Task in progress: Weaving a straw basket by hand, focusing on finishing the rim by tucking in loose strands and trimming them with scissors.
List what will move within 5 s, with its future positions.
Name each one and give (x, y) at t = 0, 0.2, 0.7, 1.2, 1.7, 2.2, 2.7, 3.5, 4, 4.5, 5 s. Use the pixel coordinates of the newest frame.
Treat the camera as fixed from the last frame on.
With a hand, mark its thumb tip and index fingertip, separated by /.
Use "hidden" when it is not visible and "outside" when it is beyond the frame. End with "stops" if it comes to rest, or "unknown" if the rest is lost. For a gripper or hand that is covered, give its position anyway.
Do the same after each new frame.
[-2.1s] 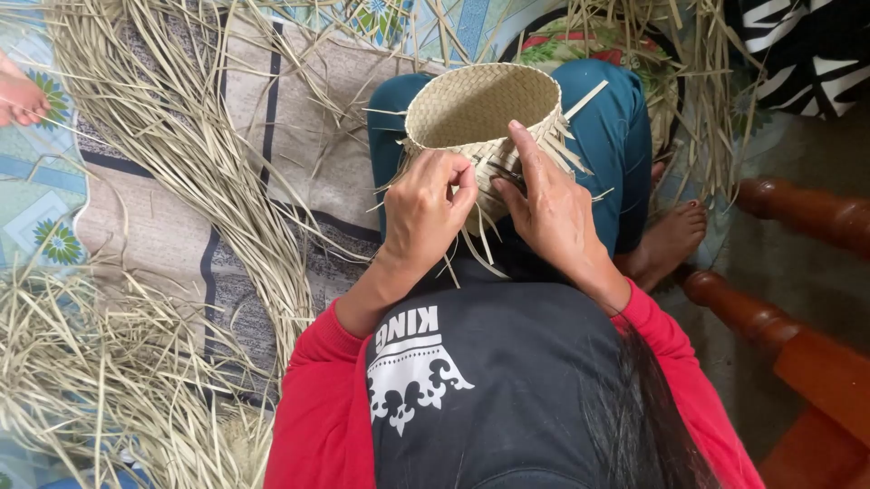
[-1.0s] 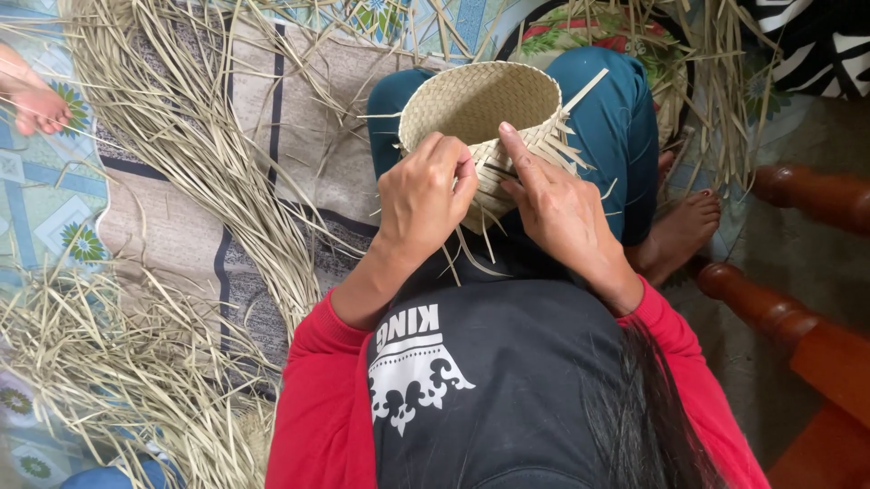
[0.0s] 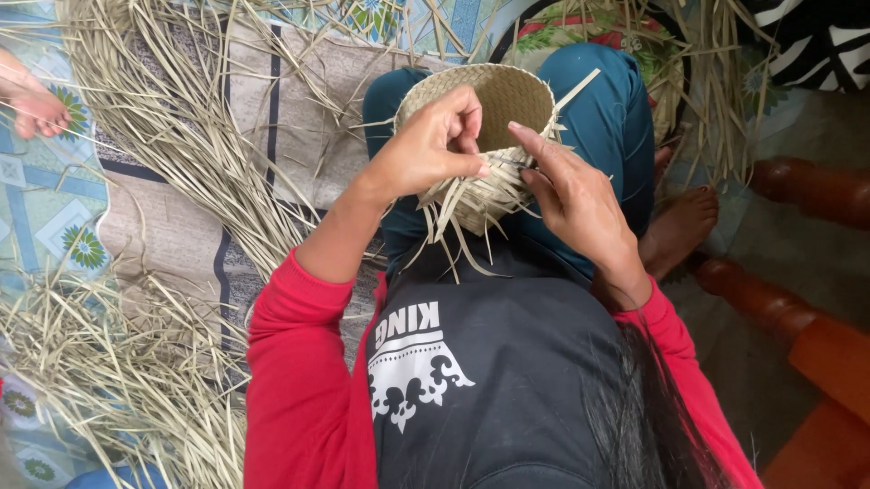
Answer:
woven straw basket: (477, 143) (475, 140) (481, 136) (483, 136) (487, 139) (496, 125) (496, 130) (499, 128) (500, 127) (497, 129) (491, 125)
small dark metal weaving tool: (523, 163) (517, 157) (526, 144) (529, 145) (527, 185) (536, 179) (536, 180) (546, 190) (539, 189) (534, 184) (520, 182)
left hand: (483, 168)/(470, 136) (475, 164)/(478, 135) (466, 170)/(478, 144) (475, 155)/(475, 164) (480, 163)/(484, 132) (487, 164)/(492, 154) (493, 168)/(496, 169) (491, 166)/(493, 167) (507, 180)/(511, 169) (501, 172)/(507, 155) (488, 179)/(501, 143)
right hand: (530, 181)/(515, 129) (528, 173)/(513, 123) (523, 155)/(520, 103) (522, 154)/(518, 108) (518, 174)/(524, 169) (516, 176)/(521, 170) (510, 179)/(514, 176) (522, 181)/(524, 178) (519, 178)/(517, 178) (510, 181)/(517, 179) (503, 182)/(508, 179)

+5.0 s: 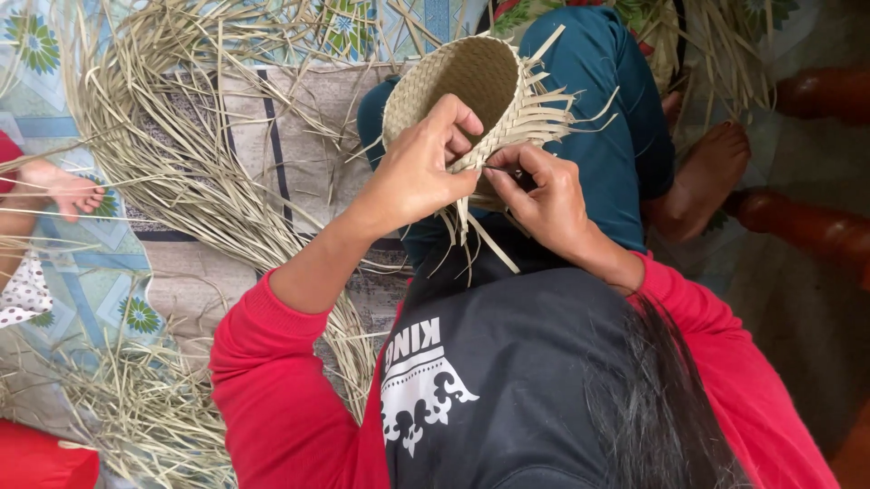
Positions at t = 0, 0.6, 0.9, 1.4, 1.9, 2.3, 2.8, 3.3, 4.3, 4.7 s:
small dark metal weaving tool: (507, 170) (514, 177) (506, 172) (517, 159) (527, 158) (527, 151) (517, 161) (486, 140) stops
left hand: (470, 176)/(475, 135) (466, 169)/(458, 137) (473, 148)/(461, 116) (490, 169)/(495, 140) (488, 164)/(477, 143) (460, 161)/(458, 132) (480, 164)/(461, 161) (456, 151)/(446, 140) (448, 147)/(437, 142) (452, 143)/(447, 144)
right hand: (490, 173)/(494, 169) (482, 176)/(487, 174) (486, 163)/(489, 165) (495, 167)/(505, 161) (507, 161)/(513, 164) (511, 158)/(517, 162) (499, 159)/(510, 159) (471, 152)/(477, 144) stops

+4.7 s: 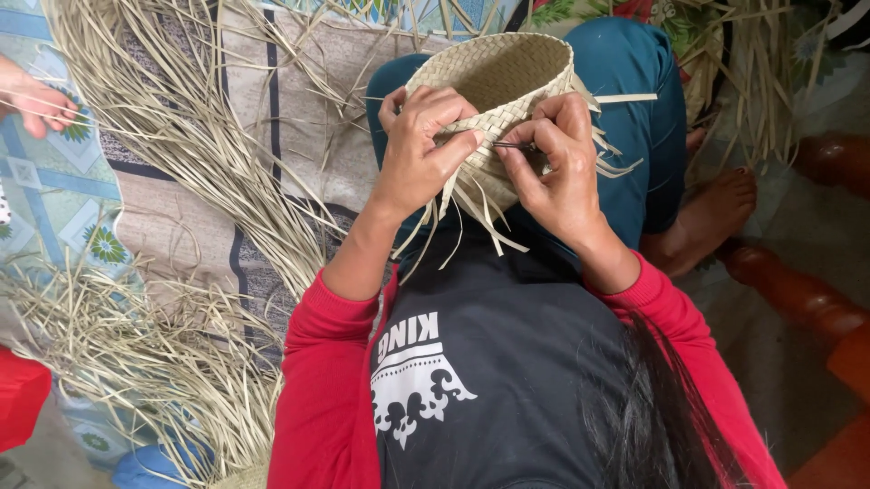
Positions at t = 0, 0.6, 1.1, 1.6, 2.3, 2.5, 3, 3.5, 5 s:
woven straw basket: (491, 115) (488, 114) (489, 119) (483, 120) (479, 121) (478, 122) (475, 123) (471, 127) (464, 127)
small dark metal weaving tool: (517, 145) (517, 144) (518, 143) (518, 142) (515, 142) (514, 142) (512, 142) (513, 193) hidden
left hand: (479, 138)/(473, 138) (480, 140)/(471, 138) (470, 141)/(461, 131) (475, 142)/(464, 134) (476, 143)/(464, 133) (471, 139)/(462, 132) (479, 130)/(466, 135) (458, 112)/(459, 133) (474, 141)/(480, 140)
right hand: (504, 151)/(510, 146) (501, 152)/(507, 146) (499, 144)/(508, 145) (496, 143)/(505, 144) (492, 144)/(501, 145) (490, 143)/(499, 144) (495, 142)/(510, 146) (472, 178)/(487, 162) (437, 179)/(440, 179)

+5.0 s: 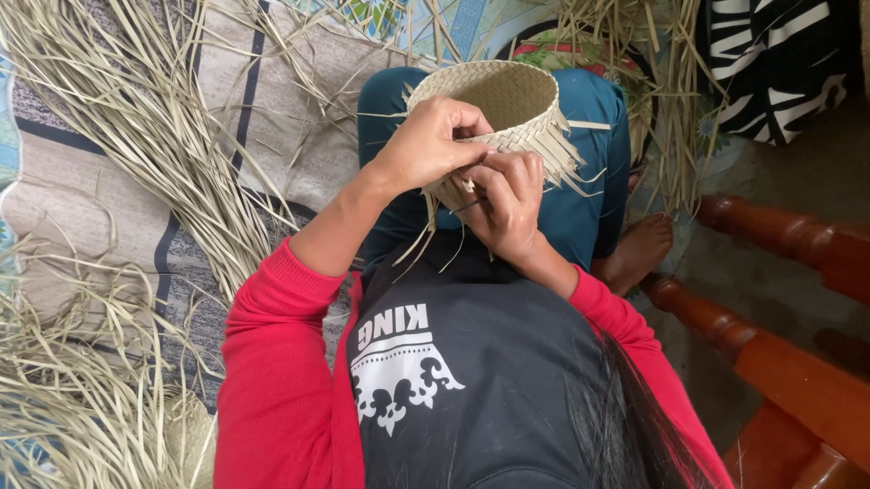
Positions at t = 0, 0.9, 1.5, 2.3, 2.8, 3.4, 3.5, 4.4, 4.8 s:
left hand: (484, 150)/(489, 151) (473, 143)/(467, 150) (485, 139)/(475, 149) (493, 170)/(491, 170) (458, 137)/(468, 128) (472, 149)/(466, 157) (472, 155)/(467, 160) (472, 150)/(475, 159) (466, 155)/(461, 163)
right hand: (459, 171)/(462, 171) (528, 185)/(495, 151) (516, 174)/(495, 145) (514, 164)/(502, 143) (496, 166)/(511, 129) (500, 165)/(513, 128) (500, 165)/(513, 128) (509, 176)/(509, 141) (508, 184)/(507, 151)

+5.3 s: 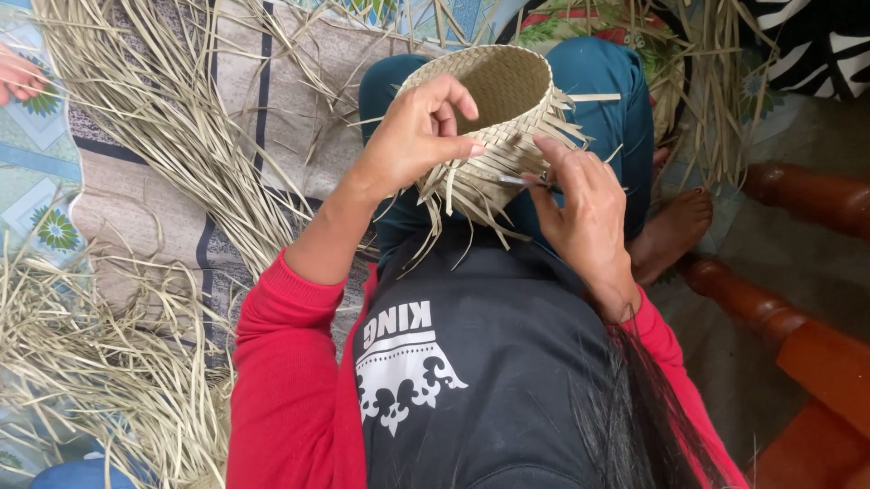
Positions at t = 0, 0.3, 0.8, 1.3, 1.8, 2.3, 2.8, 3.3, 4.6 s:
woven straw basket: (478, 128) (477, 126) (481, 127) (482, 130) (482, 125) (484, 126) (485, 129) (482, 116) (490, 114)
small dark metal weaving tool: (523, 181) (511, 188) (533, 177) (533, 169) (535, 165) (533, 170) (535, 173) (543, 194) (570, 181)
left hand: (478, 152)/(471, 120) (485, 151)/(475, 134) (470, 161)/(472, 157) (471, 157)/(468, 160) (473, 151)/(473, 147) (467, 155)/(462, 153) (470, 160)/(462, 164) (482, 178)/(478, 170) (514, 175)/(528, 171)
right hand: (533, 178)/(536, 137) (503, 170)/(511, 138) (515, 156)/(525, 134) (519, 151)/(534, 129) (522, 148)/(538, 126) (519, 151)/(531, 129) (513, 158)/(524, 148) (502, 184)/(505, 184) (533, 174)/(545, 161)

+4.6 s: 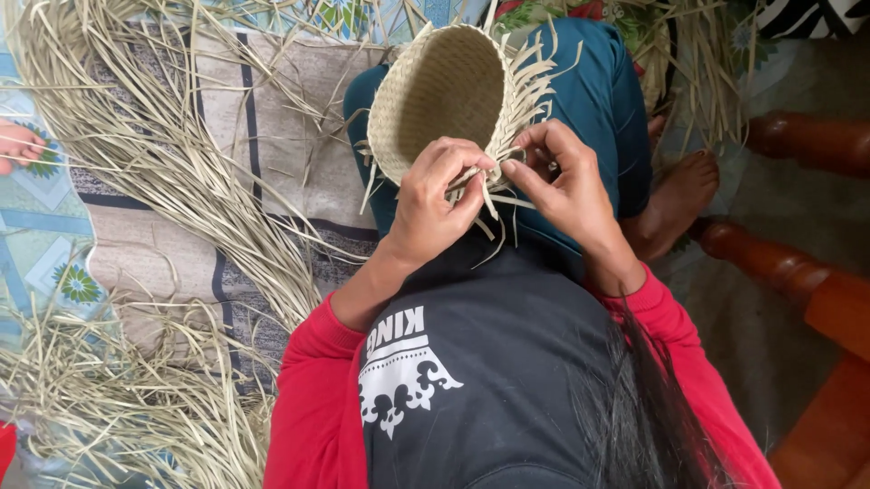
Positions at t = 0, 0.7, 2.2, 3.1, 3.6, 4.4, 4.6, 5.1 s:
woven straw basket: (447, 111) (459, 132) (474, 146) (436, 130) stops
small dark metal weaving tool: (544, 164) (520, 184) hidden (509, 184) (494, 183) (505, 186) stops
left hand: (481, 169)/(492, 165) (471, 169)/(474, 156) (496, 182)/(480, 160) (460, 172)/(425, 142) (447, 165)/(424, 162) (435, 168)/(420, 173) (421, 163)/(426, 170) (433, 167)/(418, 164)
right hand: (506, 163)/(515, 148) (482, 165)/(491, 167) (518, 206)/(520, 198) (470, 178)/(470, 173) (456, 180)/(457, 175) (481, 188)/(478, 186) stops

